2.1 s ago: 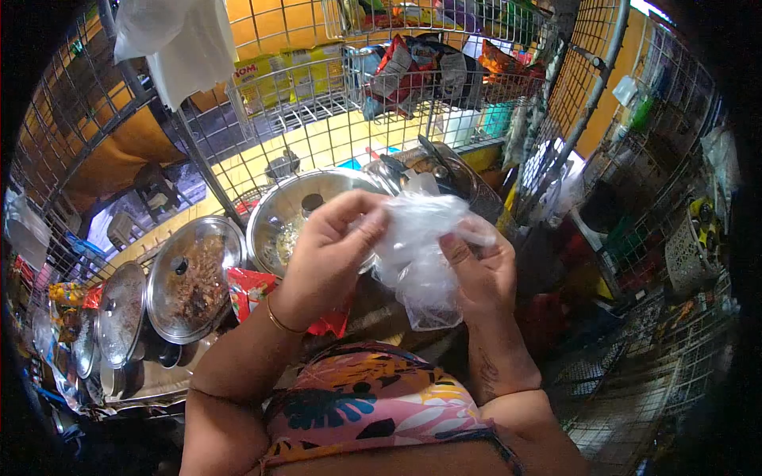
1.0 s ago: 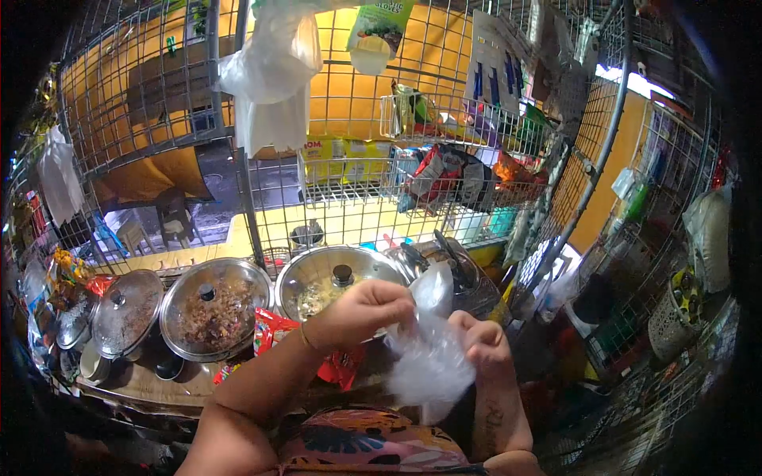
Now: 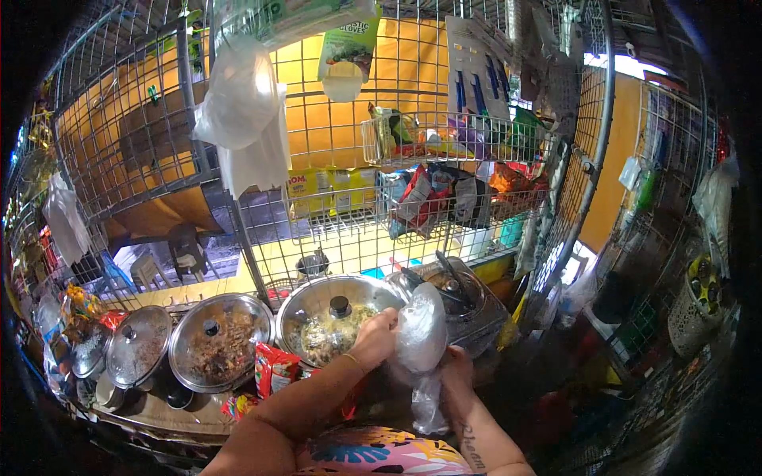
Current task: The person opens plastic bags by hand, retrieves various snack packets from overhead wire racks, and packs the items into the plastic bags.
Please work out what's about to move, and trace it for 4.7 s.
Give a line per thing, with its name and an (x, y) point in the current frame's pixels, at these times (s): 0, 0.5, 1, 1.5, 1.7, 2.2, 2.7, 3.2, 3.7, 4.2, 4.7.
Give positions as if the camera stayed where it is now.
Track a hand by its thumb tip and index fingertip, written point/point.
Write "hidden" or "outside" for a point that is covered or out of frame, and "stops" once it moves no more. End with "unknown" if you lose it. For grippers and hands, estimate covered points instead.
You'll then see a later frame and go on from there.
clear plastic bag: (420, 330) (409, 317) (409, 317) (409, 317) (409, 317) (409, 317) (409, 317) (409, 317) hidden hidden hidden
clear plastic bag: (429, 405) (418, 386) (389, 378) (366, 369) (365, 374) (380, 402) (387, 412) (392, 371) (444, 285) (428, 319) (338, 353)
left hand: (401, 319)/(396, 319) (409, 401)/(416, 375) (386, 383)/(389, 355) (334, 344)/(342, 353) (346, 354)/(347, 359) (361, 424)/(351, 385) (357, 393)/(364, 386) (413, 343)/(403, 339) (406, 288)/(404, 301) (401, 323)/(393, 322) (298, 365)/(292, 353)
right hand: (435, 351)/(436, 349) (428, 400)/(434, 371) (436, 361)/(436, 364) (465, 348)/(456, 350) (386, 407)/(407, 389) (410, 389)/(407, 379) (448, 388)/(436, 386) (476, 340)/(455, 307) (494, 292)/(485, 273) (461, 329)/(448, 320) (472, 328)/(483, 318)

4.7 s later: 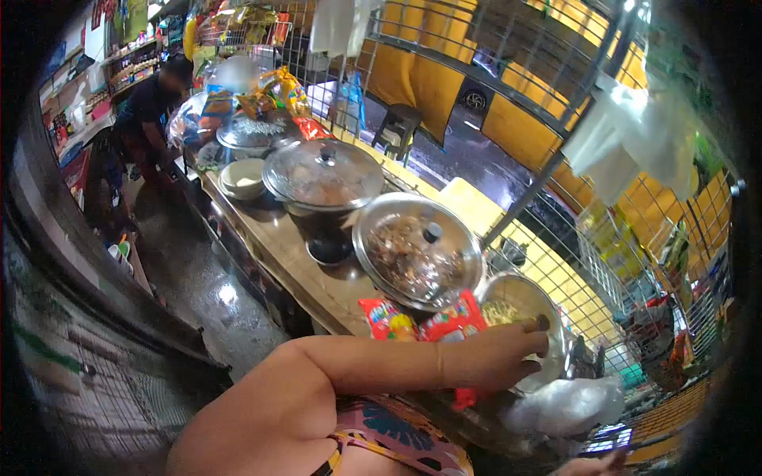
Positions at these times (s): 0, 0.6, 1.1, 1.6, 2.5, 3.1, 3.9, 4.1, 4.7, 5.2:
yellow Tomi snack packet: hidden hidden hidden hidden (249, 33) (218, 20) (242, 25) (261, 31) (276, 40) (277, 52)
bunch of yellow-gold snack packets: hidden hidden (225, 33) (244, 15) (222, 16) (223, 10) (236, 14) (234, 16) (249, 21) (249, 21)
left hand: (534, 370)/(538, 356) (323, 203)/(322, 192) (228, 48)/(220, 38) (238, 22)/(237, 13) (203, 25)/(200, 27) (202, 22)/(200, 19) (237, 24)/(240, 16) (229, 29)/(230, 23) (223, 26)/(211, 11) (236, 36)/(232, 15)
right hand: (610, 441)/(620, 441) (432, 180)/(428, 169) (252, 92)/(246, 84) (255, 28)/(261, 19) (262, 21)/(264, 20) (243, 16)/(235, 16) (254, 34)/(244, 36) (269, 43)/(258, 44) (278, 54)/(268, 55) (277, 66)/(266, 68)

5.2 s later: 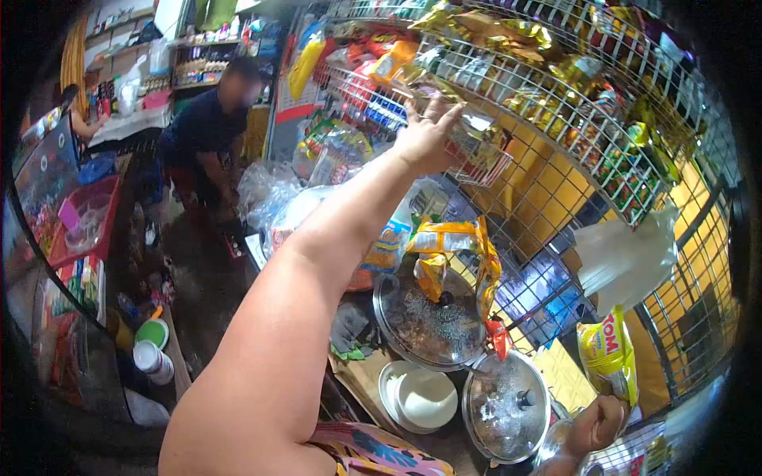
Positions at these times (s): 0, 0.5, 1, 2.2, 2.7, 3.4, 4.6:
yellow Tomi snack packet: (607, 357) (615, 415) outside hidden hidden hidden hidden
left hand: (457, 155)/(459, 104) (516, 87)/(518, 33) unknown
right hand: (607, 397)/(602, 401) (609, 445)/(606, 455) outside unknown

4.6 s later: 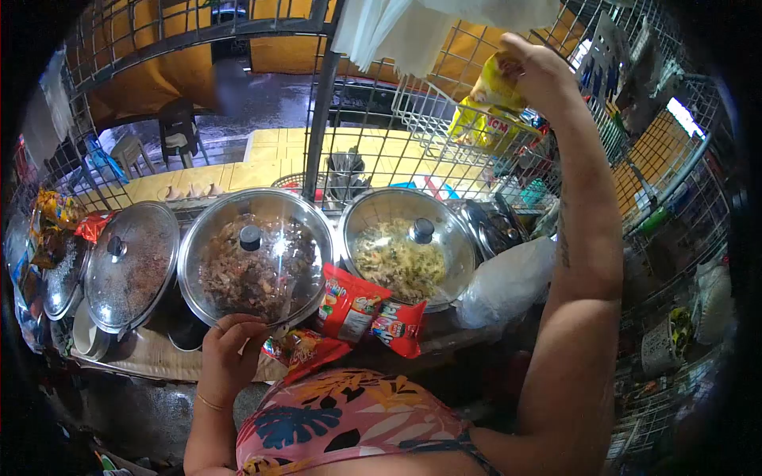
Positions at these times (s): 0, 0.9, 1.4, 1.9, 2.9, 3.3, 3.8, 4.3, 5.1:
pair of yellow Tomi snack packets: (500, 81) (467, 108) hidden hidden hidden hidden hidden hidden hidden
red snack packet: (350, 305) (350, 305) (355, 309) (490, 144) (435, 107) stops
red snack packet: (304, 350) (304, 350) (304, 350) (304, 350) (313, 355) (324, 352) (583, 90) (456, 68) (452, 77)
left hand: (263, 335)/(261, 330) (241, 331)/(239, 321) (340, 307)/(344, 278) (429, 254)/(408, 150) (294, 359)/(298, 340) (308, 356)/(311, 349) (244, 229)/(239, 217) (216, 327)/(214, 324) (67, 280)/(67, 283)
right hand: (513, 71)/(497, 45) (466, 105)/(466, 89) (460, 104)/(468, 75) (434, 205)/(545, 146) (453, 71)/(456, 61) (426, 174)/(435, 133) (554, 87)/(578, 75) (464, 88)/(462, 85) (508, 80)/(519, 74)

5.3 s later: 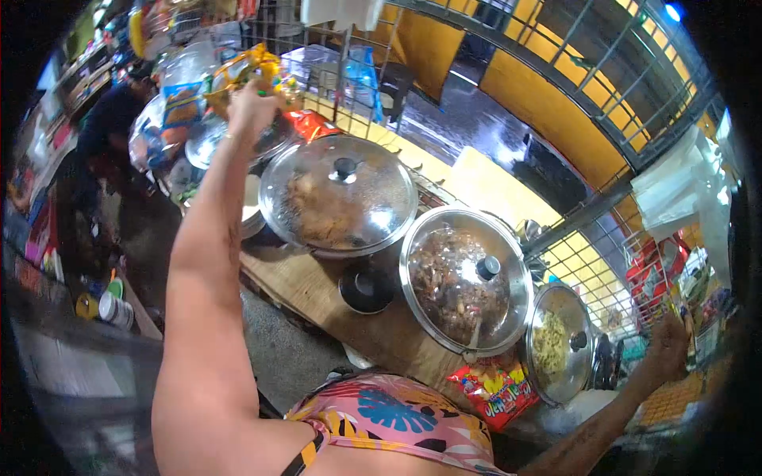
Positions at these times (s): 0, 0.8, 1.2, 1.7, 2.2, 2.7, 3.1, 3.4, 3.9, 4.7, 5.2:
red snack packet: (494, 390) (494, 390) (494, 390) (494, 390) (494, 390) (505, 401) (556, 360) (679, 312) (719, 259) (689, 259) (686, 257)
orange-yellow snack packet: (274, 81) (372, 79) (649, 387) (690, 259) (687, 258) (700, 266) stops
left hand: (278, 95)/(267, 88) (330, 31)/(305, 14) (627, 322)/(634, 268) (435, 324)/(428, 313) (412, 333)/(410, 315) (478, 401)/(505, 387) (581, 365)/(584, 326) (700, 304)/(700, 296) (722, 246)/(728, 244) (704, 250)/(708, 243) (704, 245)/(706, 240)
right hand: (664, 326)/(669, 321) (581, 363)/(593, 339) (637, 392)/(634, 344) (708, 242)/(723, 253) (695, 249)/(702, 246) (565, 425)/(573, 404) (498, 433)/(513, 411) (657, 369)/(661, 364) (683, 248)/(679, 249) (675, 304)/(672, 298) (677, 300)/(670, 289)

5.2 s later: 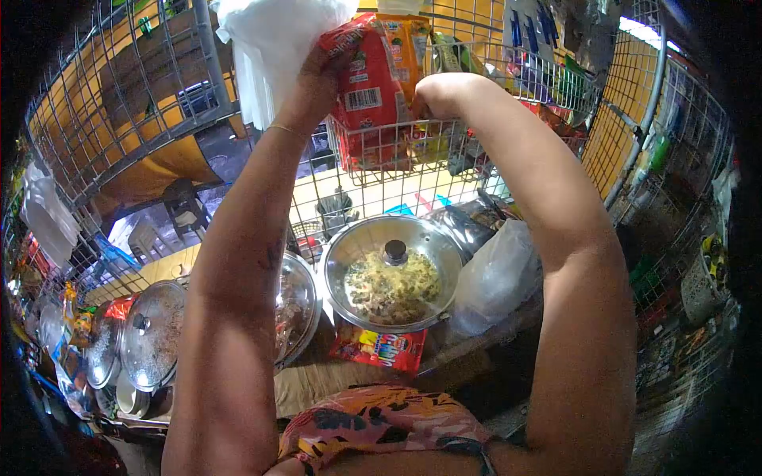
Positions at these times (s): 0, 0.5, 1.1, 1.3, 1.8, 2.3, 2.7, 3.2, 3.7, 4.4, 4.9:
red snack packet: (364, 79) (361, 114) stops
red snack packet: (379, 347) (379, 347) (409, 337) (433, 275) (415, 57) (415, 71) (416, 77) (416, 77) (416, 77) hidden hidden
orange-yellow snack packet: hidden hidden hidden hidden hidden (65, 360) (77, 325) (67, 317) (126, 305) hidden hidden
left hand: (350, 45)/(358, 38) (352, 154)/(341, 141) (387, 352)/(393, 333) (405, 325)/(389, 274) (312, 386)/(307, 382) (111, 357)/(104, 354) (73, 329)/(66, 331) (56, 336)/(54, 328) (152, 384)/(152, 361) (175, 405)/(169, 400) (95, 366)/(89, 359)
right hand: (435, 108)/(419, 112) (438, 123)/(431, 115) (429, 361)/(439, 338) (402, 323)/(446, 270) (417, 82)/(435, 71) (432, 63)/(452, 44) (229, 250)/(231, 230) (133, 336)/(133, 310) (240, 248)/(309, 185) outside (409, 35)/(425, 18)

